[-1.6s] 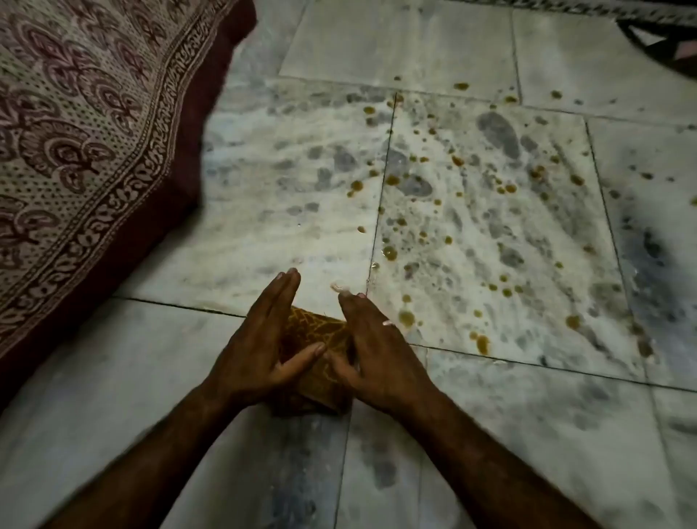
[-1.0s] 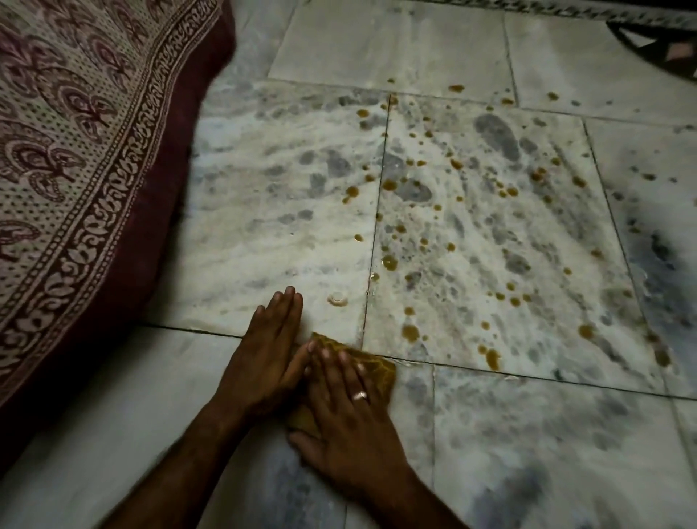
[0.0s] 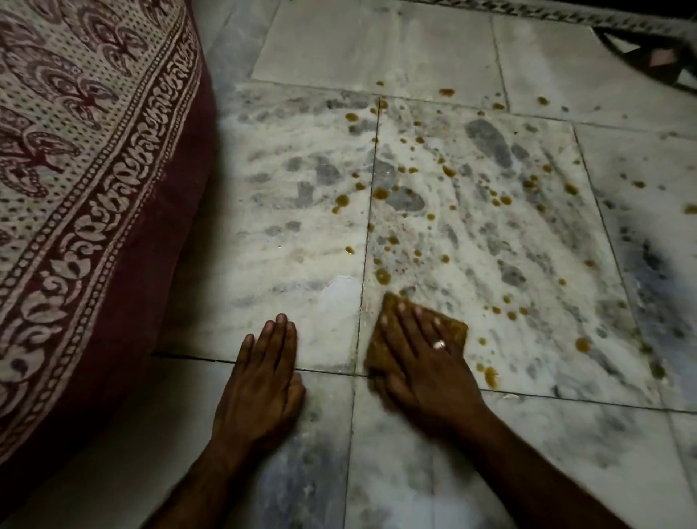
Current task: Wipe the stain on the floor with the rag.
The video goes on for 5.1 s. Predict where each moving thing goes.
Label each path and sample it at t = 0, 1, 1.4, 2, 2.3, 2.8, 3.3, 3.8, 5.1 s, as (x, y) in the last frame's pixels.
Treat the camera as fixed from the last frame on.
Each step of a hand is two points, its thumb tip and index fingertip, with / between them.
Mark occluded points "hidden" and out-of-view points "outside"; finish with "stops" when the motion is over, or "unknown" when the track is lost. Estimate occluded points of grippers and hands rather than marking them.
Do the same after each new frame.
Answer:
mustard-yellow patterned rag: (417, 345) (423, 386) (535, 378) (505, 429) (513, 425) (556, 374) (650, 398) (623, 416) outside
left hand: (292, 377)/(289, 326) (349, 370)/(333, 328) (405, 366)/(392, 323) (421, 367)/(399, 325) (434, 373)/(397, 314) (454, 379)/(424, 337) (529, 396)/(496, 353) (530, 393)/(496, 349) (632, 392)/(610, 345)
right hand: (387, 373)/(388, 317) (399, 416)/(397, 359) (499, 396)/(509, 345) (515, 460)/(485, 400) (479, 471)/(470, 392) (512, 389)/(524, 341) (613, 412)/(616, 365) (599, 444)/(590, 392) (682, 431)/(685, 385)

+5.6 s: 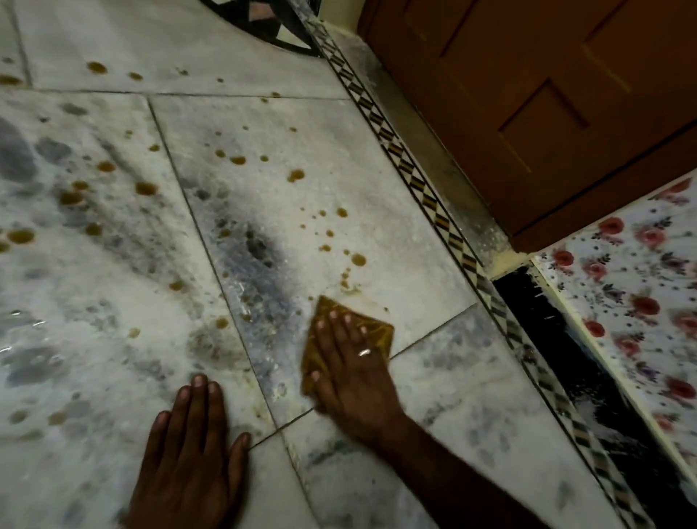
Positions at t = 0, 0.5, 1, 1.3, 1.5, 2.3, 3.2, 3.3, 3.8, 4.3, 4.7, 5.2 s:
mustard-yellow patterned rag: (346, 349) (388, 334) (419, 342) (379, 307) (349, 343) (338, 299) (300, 349) (325, 345) (249, 358) (229, 331) (171, 415) (41, 416)
left hand: (239, 435)/(206, 389) (260, 418)/(227, 372) (295, 381)/(274, 337) (295, 377)/(277, 333) (287, 373)/(276, 330) (286, 346)/(274, 306) (223, 362)/(205, 321) (206, 367)/(186, 326) (165, 385)/(140, 344) (117, 421)/(76, 380) (40, 464)/outside outside
right hand: (318, 368)/(327, 324) (364, 344)/(375, 307) (395, 351)/(411, 314) (352, 317)/(367, 280) (326, 359)/(328, 314) (317, 313)/(320, 273) (282, 376)/(276, 324) (304, 364)/(303, 317) (224, 391)/(218, 335) (198, 359)/(196, 304) (154, 461)/(131, 400) outside

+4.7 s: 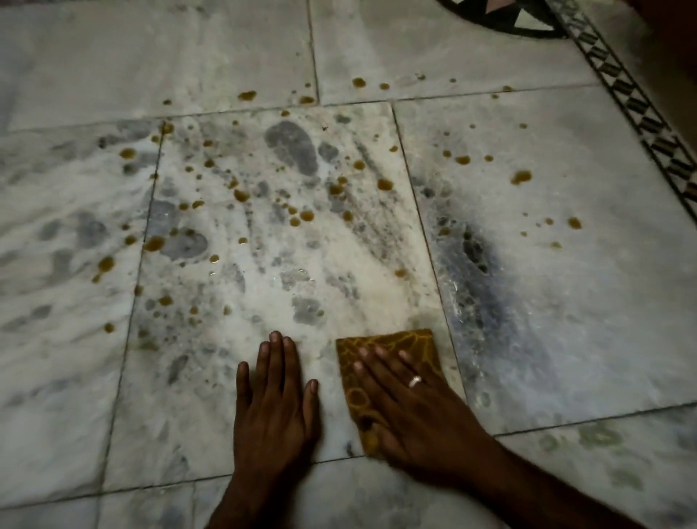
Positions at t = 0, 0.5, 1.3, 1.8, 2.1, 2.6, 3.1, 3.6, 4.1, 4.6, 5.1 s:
mustard-yellow patterned rag: (390, 384) (310, 350) (274, 393) (245, 356) (247, 409) (250, 399) (244, 382) (240, 388) (240, 349) (189, 314) (136, 354)
left hand: (306, 383)/(281, 345) (273, 393)/(253, 354) (222, 416)/(203, 383) (197, 421)/(175, 386) (218, 445)/(183, 405) (214, 439)/(187, 405) (197, 414)/(180, 366) (183, 420)/(188, 359) (151, 396)/(146, 348) (114, 377)/(99, 332) (78, 337)/(76, 304)
right hand: (374, 416)/(364, 360) (287, 382)/(281, 331) (260, 435)/(237, 385) (226, 397)/(209, 347) (243, 459)/(206, 413) (247, 443)/(215, 402) (221, 417)/(209, 369) (208, 413)/(213, 357) (206, 373)/(228, 314) (155, 337)/(170, 282) (103, 388)/(101, 335)

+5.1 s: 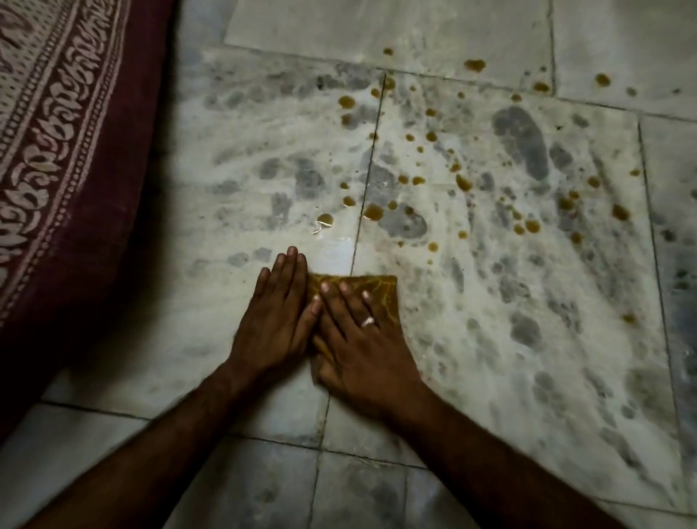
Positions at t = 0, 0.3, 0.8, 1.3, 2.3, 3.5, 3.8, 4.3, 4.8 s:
mustard-yellow patterned rag: (354, 325) (409, 345) (340, 359) (358, 330) (482, 325) (646, 360) (600, 352) (651, 346) (668, 410)
left hand: (315, 297)/(299, 258) (306, 302)/(294, 256) (296, 302)/(281, 254) (317, 313)/(307, 269) (396, 318)/(395, 275) (554, 338)/(563, 294) (556, 333)/(562, 290) (569, 342)/(574, 294) (571, 343)/(588, 302)
right hand: (321, 349)/(322, 296) (379, 365)/(384, 311) (317, 391)/(306, 340) (328, 357)/(322, 307) (450, 335)/(465, 287) (603, 359)/(637, 320) (563, 364)/(577, 318) (609, 337)/(633, 304) (627, 412)/(652, 367)

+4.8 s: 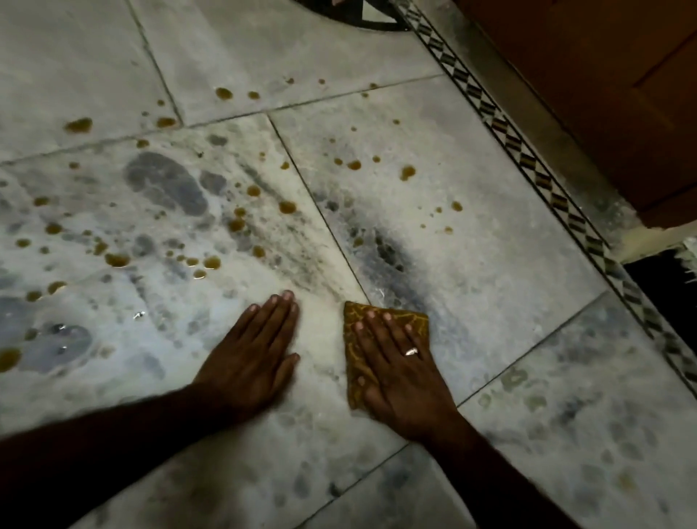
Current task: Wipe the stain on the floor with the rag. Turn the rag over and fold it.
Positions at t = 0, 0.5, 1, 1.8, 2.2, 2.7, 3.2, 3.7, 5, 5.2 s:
mustard-yellow patterned rag: (387, 353) (402, 274) (372, 243) (418, 242) (473, 238) (455, 256) (404, 262) (479, 271) (444, 252) (462, 256)
left hand: (293, 351)/(290, 305) (349, 297)/(334, 256) (341, 296)/(330, 259) (374, 261)/(356, 238) (379, 262)/(356, 232) (377, 258)/(351, 233) (374, 255)/(353, 227) (378, 258)/(360, 231) (427, 235)/(431, 224) (430, 220)/(440, 207)
right hand: (365, 375)/(364, 325) (377, 290)/(390, 252) (344, 272)/(348, 228) (393, 260)/(393, 223) (454, 255)/(456, 216) (445, 277)/(433, 238) (392, 289)/(379, 247) (452, 280)/(465, 252) (488, 209)/(477, 213) (504, 187)/(491, 197)

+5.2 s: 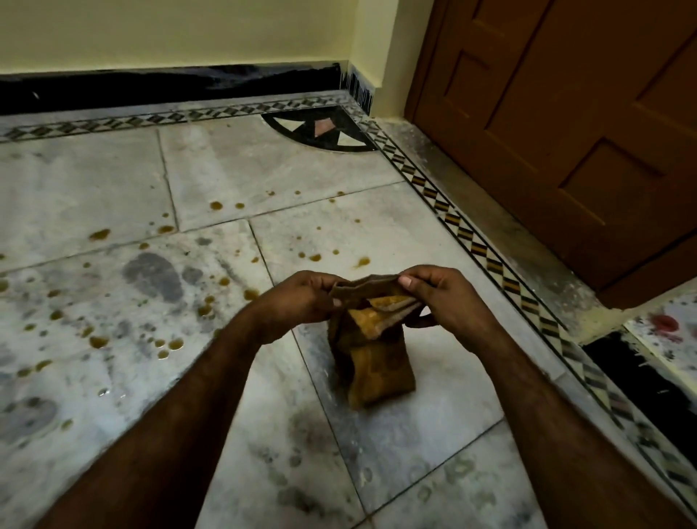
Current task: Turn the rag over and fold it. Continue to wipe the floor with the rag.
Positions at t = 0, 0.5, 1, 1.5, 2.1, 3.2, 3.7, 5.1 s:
mustard-yellow patterned rag: (372, 338) (375, 333) (353, 272) (354, 310) (367, 307) (379, 313) (350, 261) (323, 256)
left hand: (340, 307)/(355, 296) (356, 314)/(357, 277) (301, 230)/(358, 246) (353, 298)/(358, 284) (355, 295)/(342, 286) (318, 297)/(304, 276) (316, 297)/(300, 276) (308, 298)/(294, 276)
right hand: (404, 279)/(395, 287) (393, 295)/(381, 260) (389, 195)/(385, 190) (379, 284)/(375, 258) (385, 298)/(386, 290) (357, 313)/(371, 292) (330, 259)/(336, 237) (310, 268)/(302, 245)

